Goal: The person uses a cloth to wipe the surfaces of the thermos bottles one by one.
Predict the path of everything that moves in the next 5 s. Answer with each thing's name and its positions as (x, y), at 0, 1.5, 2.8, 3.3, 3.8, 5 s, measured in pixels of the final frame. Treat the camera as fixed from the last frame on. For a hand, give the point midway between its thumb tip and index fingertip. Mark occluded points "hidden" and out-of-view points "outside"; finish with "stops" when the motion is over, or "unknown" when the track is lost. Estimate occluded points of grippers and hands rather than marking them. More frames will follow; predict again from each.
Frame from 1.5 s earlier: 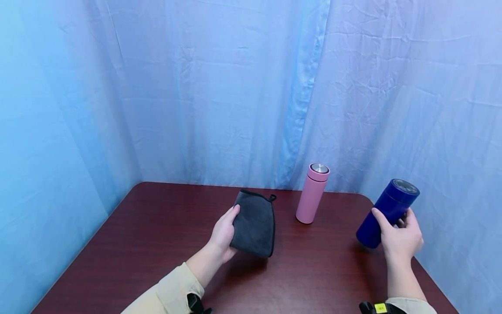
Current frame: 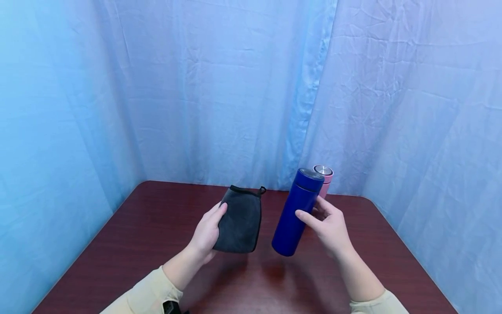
dark blue thermos bottle: (297, 212) (287, 204) (278, 210) (293, 200) (280, 206) (284, 203)
dark gray cloth: (238, 220) (262, 213) (267, 194) (258, 209) (261, 198) (250, 219)
left hand: (232, 199) (263, 209) (269, 193) (263, 205) (265, 193) (260, 201)
right hand: (302, 202) (294, 195) (284, 203) (301, 194) (292, 199) (295, 196)

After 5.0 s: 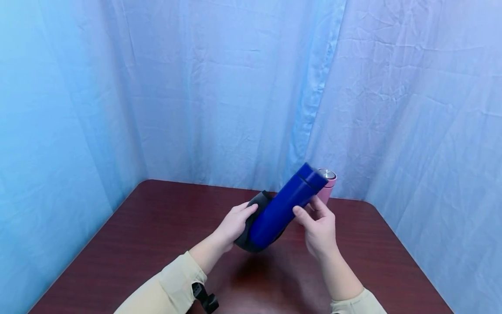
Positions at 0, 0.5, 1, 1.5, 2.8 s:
dark blue thermos bottle: (287, 206) (283, 207) (286, 207) (277, 216) (295, 209)
dark gray cloth: (253, 222) (267, 196) (264, 204) (269, 197) (267, 215)
left hand: (262, 204) (271, 194) (268, 201) (273, 194) (271, 215)

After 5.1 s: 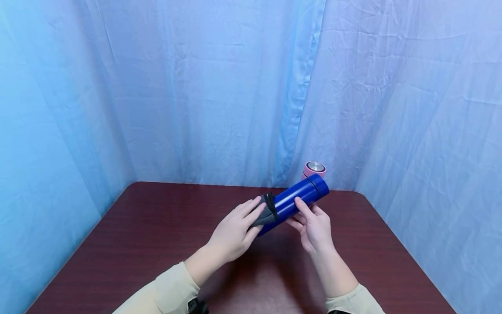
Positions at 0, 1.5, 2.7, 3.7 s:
dark blue thermos bottle: (289, 203) (275, 218) (289, 210) (297, 205)
dark gray cloth: (265, 213) (272, 199) (259, 216) (254, 223)
left hand: (265, 216) (272, 198) (265, 207) (262, 205)
right hand: (300, 196) (282, 204) (296, 206) (306, 203)

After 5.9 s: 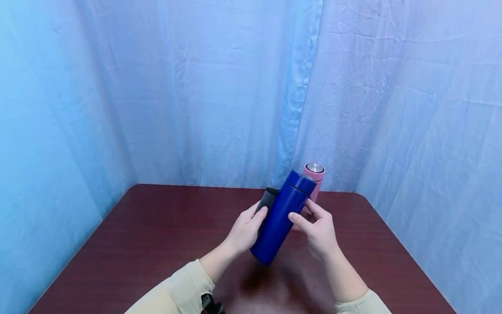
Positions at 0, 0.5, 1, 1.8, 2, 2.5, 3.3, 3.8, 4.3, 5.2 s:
dark blue thermos bottle: (283, 217) (296, 196) (297, 202) (302, 200) (302, 197) (280, 219) (281, 219) (300, 209) (296, 208) (279, 218)
dark gray cloth: (267, 202) (280, 206) (267, 215) (272, 213) (276, 214) (269, 203) (270, 196) (266, 219) (257, 233) (255, 223)
left hand: (270, 200) (282, 211) (271, 214) (273, 214) (280, 222) (271, 204) (272, 196) (269, 211) (270, 209) (266, 207)
right hand: (294, 205) (298, 198) (306, 192) (312, 192) (311, 191) (290, 207) (289, 211) (309, 203) (309, 201) (290, 206)

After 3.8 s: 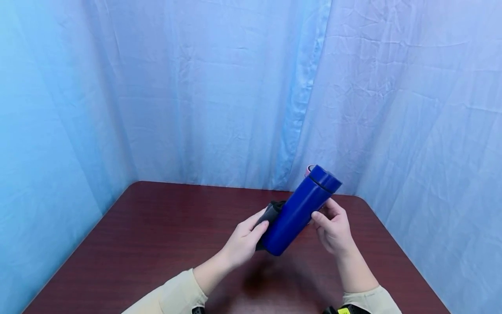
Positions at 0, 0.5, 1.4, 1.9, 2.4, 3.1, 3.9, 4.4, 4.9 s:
dark blue thermos bottle: (302, 210) (298, 209) (281, 219) (280, 214) (280, 221) (277, 225) (290, 215) (296, 203) (295, 206)
dark gray cloth: (268, 219) (259, 233) (257, 223) (267, 202) (263, 210) (268, 196) (278, 211) (270, 216) (280, 210)
left hand: (272, 211) (272, 209) (269, 207) (269, 199) (268, 204) (272, 196) (279, 211) (282, 232) (280, 214)
right hand: (311, 205) (312, 203) (292, 206) (289, 203) (291, 206) (289, 207) (298, 200) (307, 195) (306, 196)

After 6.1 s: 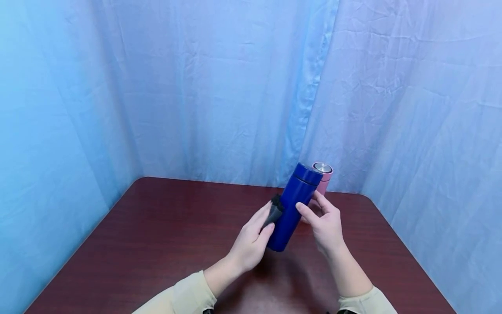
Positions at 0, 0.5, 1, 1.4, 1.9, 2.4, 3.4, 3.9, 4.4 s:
dark blue thermos bottle: (293, 207) (284, 219) (294, 207) (282, 216) (292, 207) (286, 218) (296, 209) (291, 215) (299, 202)
dark gray cloth: (274, 214) (270, 199) (272, 211) (260, 222) (266, 214) (264, 217) (276, 213) (281, 207) (275, 213)
left hand: (276, 212) (276, 189) (274, 202) (273, 203) (271, 203) (271, 204) (279, 211) (282, 205) (280, 221)
right hand: (301, 196) (292, 211) (301, 202) (292, 208) (301, 201) (298, 203) (307, 194) (301, 201) (310, 194)

